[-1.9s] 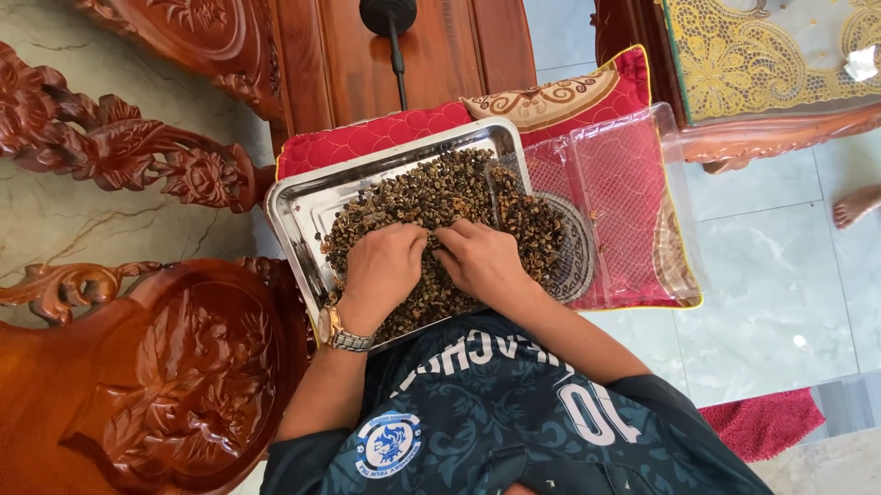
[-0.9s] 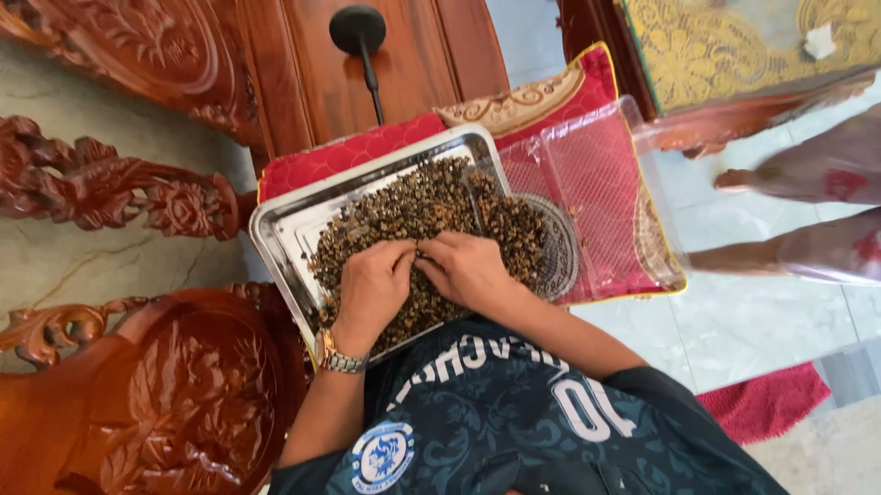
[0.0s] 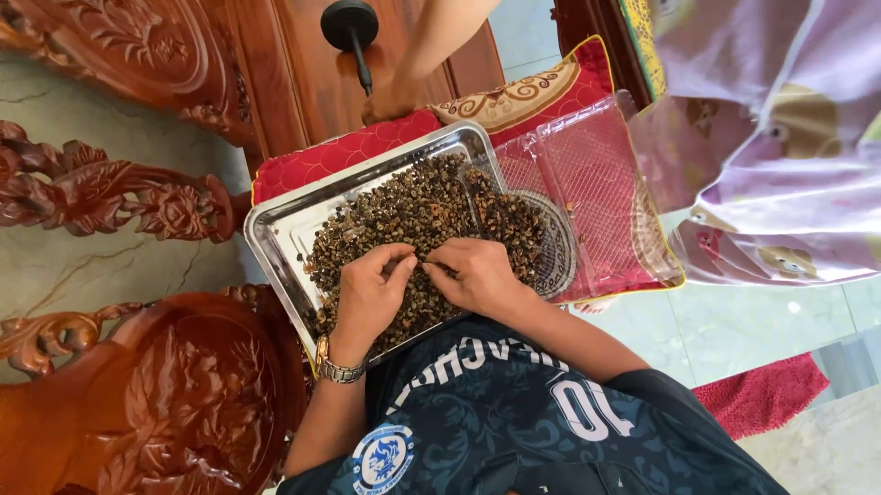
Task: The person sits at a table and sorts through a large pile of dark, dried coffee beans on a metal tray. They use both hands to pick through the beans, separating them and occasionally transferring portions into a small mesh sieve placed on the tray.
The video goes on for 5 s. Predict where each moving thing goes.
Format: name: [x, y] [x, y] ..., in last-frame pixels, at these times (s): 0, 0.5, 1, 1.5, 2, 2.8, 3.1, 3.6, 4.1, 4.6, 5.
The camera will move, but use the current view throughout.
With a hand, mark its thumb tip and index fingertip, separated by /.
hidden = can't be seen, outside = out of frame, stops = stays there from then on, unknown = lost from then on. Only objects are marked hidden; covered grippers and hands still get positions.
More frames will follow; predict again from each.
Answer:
left hand: [408, 257]/[413, 248] [389, 246]/[388, 236] [385, 245]/[382, 236] [377, 240]/[373, 231] [387, 245]/[382, 233] [361, 212]/[358, 201] [368, 215]/[365, 205] [364, 217]/[360, 205] [413, 283]/[414, 279] [403, 249]/[410, 242] [414, 254]/[423, 250]
right hand: [428, 263]/[425, 259] [430, 265]/[429, 262] [428, 268]/[428, 265] [429, 266]/[428, 266] [440, 257]/[440, 247] [432, 261]/[431, 248] [432, 264]/[430, 251] [430, 264]/[430, 251] [435, 275]/[430, 257] [428, 262]/[420, 249] [428, 259]/[420, 252]

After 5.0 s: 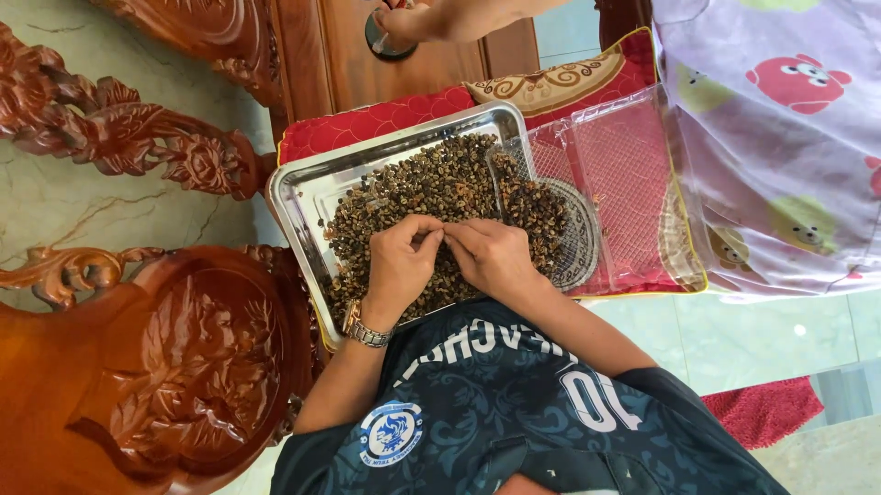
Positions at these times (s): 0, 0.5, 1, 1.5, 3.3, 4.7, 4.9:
left hand: [436, 230]/[445, 226] [437, 232]/[447, 225] [442, 233]/[444, 221] [431, 228]/[431, 218] [409, 225]/[409, 215] [429, 222]/[430, 220] [436, 224]/[441, 220]
right hand: [449, 236]/[442, 229] [451, 236]/[444, 230] [453, 237]/[447, 231] [458, 233]/[453, 227] outside/[798, 29] [450, 232]/[445, 209] [445, 230]/[436, 218]

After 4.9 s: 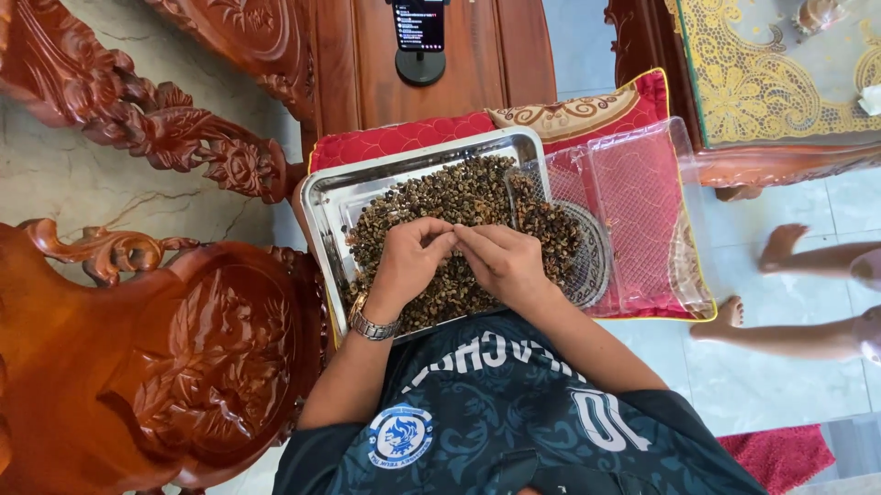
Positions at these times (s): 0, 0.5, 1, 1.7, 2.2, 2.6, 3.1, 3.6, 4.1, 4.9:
handful of dark coffee beans: hidden hidden hidden hidden hidden [440, 249] [444, 209] [452, 213] hidden hidden
left hand: [452, 235]/[457, 233] [461, 248]/[468, 232] [427, 247]/[422, 230] [439, 257]/[445, 250] [399, 263]/[393, 237] [432, 257]/[439, 237] [407, 177]/[451, 183] [417, 176]/[464, 182] [449, 230]/[446, 209] [399, 298]/[405, 276]
right hand: [460, 242]/[453, 229] [482, 240]/[479, 237] [584, 222]/[585, 213] [462, 261]/[460, 252] [458, 251]/[459, 242] [453, 263]/[452, 241] [479, 209]/[476, 194] [475, 199]/[464, 194] [525, 217]/[520, 215] [494, 252]/[490, 240]

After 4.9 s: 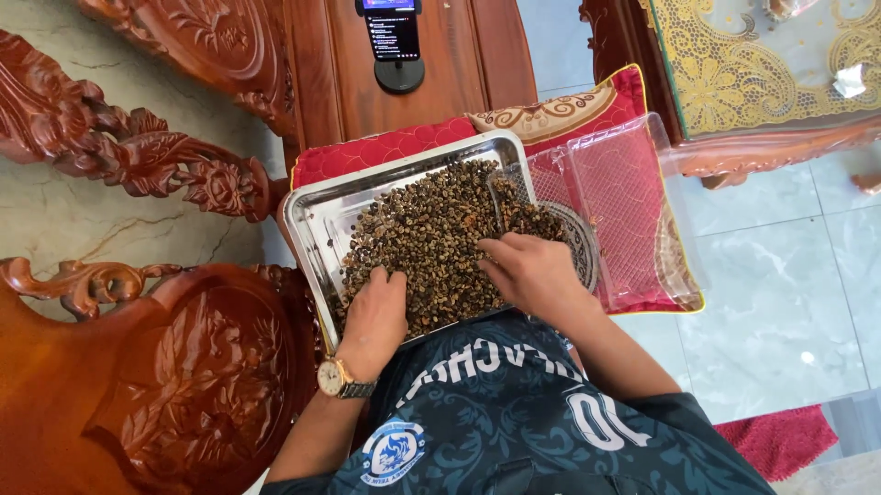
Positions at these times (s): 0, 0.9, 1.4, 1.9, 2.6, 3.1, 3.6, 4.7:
handful of dark coffee beans: hidden [437, 217] [433, 215] hidden hidden hidden hidden [445, 253]
left hand: [392, 309]/[397, 285] [407, 180]/[450, 184] [420, 180]/[451, 178] [428, 236]/[443, 208] [435, 229]/[455, 210] [522, 226]/[536, 201] [406, 277]/[402, 262] [435, 254]/[439, 243]
right hand: [484, 258]/[479, 246] [453, 212]/[444, 198] [457, 213]/[451, 214] [494, 227]/[487, 226] [574, 221]/[574, 218] [591, 220]/[593, 206] [484, 258]/[479, 252] [454, 264]/[453, 255]

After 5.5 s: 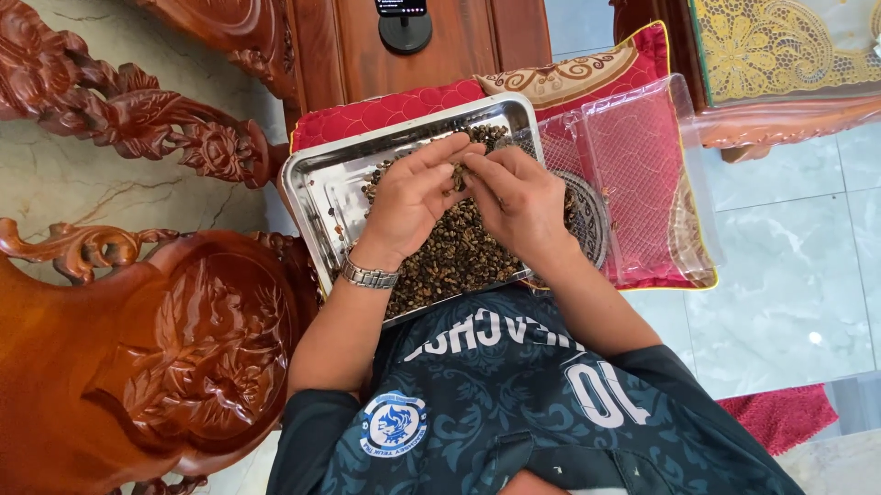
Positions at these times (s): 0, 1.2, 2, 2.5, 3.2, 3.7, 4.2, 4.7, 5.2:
handful of dark coffee beans: [457, 177] hidden [446, 198] [444, 175] [451, 190] hidden hidden hidden hidden
left hand: [444, 158]/[465, 138] [396, 239]/[390, 227] [428, 189]/[435, 181] [406, 132]/[464, 138] [428, 166]/[450, 152] [427, 206]/[415, 172] [432, 288]/[427, 262] [411, 204]/[418, 194] [430, 312]/[428, 316]
right hand: [468, 173]/[464, 158] [566, 200]/[572, 180] [469, 205]/[461, 193] [484, 164]/[470, 146] [454, 208]/[459, 204] [558, 197]/[565, 200] [503, 227]/[500, 220] [487, 218]/[484, 199] [472, 227]/[468, 207]

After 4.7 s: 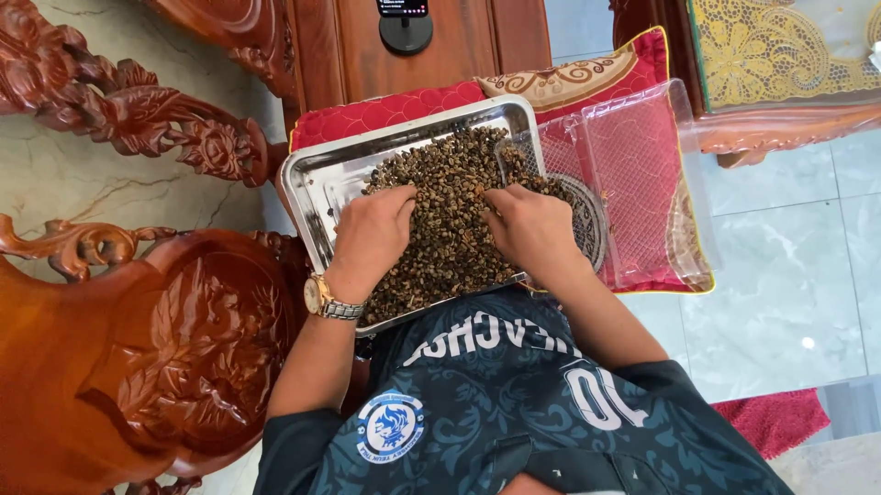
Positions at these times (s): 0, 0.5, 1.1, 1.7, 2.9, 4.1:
handful of dark coffee beans: hidden hidden hidden [433, 226] [438, 190] hidden
left hand: [411, 204]/[418, 194] [429, 313]/[427, 317] [406, 279]/[398, 260] [430, 220]/[434, 210] [414, 163]/[449, 154] [438, 204]/[431, 192]
right hand: [487, 219]/[485, 200] [472, 228]/[468, 208] [471, 231]/[465, 213] [467, 214]/[463, 202] [445, 199]/[440, 193] [514, 208]/[506, 195]

